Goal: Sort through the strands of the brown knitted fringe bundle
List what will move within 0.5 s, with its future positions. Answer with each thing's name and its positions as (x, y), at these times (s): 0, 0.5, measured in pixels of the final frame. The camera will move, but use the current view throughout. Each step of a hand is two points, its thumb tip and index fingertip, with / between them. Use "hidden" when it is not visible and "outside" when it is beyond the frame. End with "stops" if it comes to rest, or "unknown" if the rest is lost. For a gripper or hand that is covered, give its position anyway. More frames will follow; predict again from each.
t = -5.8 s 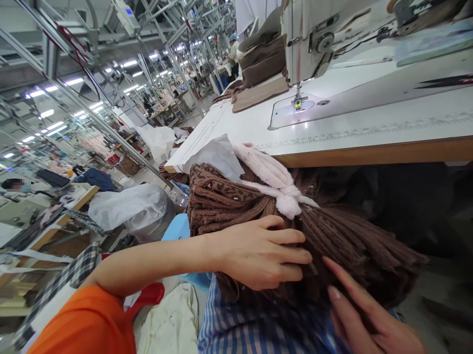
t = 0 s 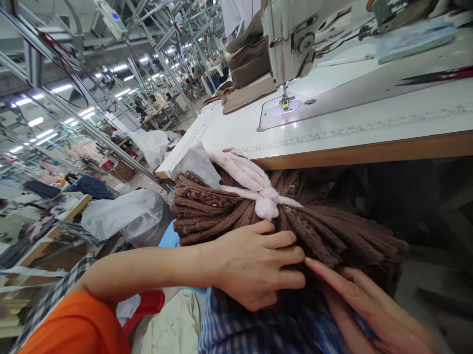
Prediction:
left hand: (278, 292)/(291, 280) (315, 274)/(311, 250)
right hand: (328, 292)/(312, 256) (331, 267)/(328, 247)

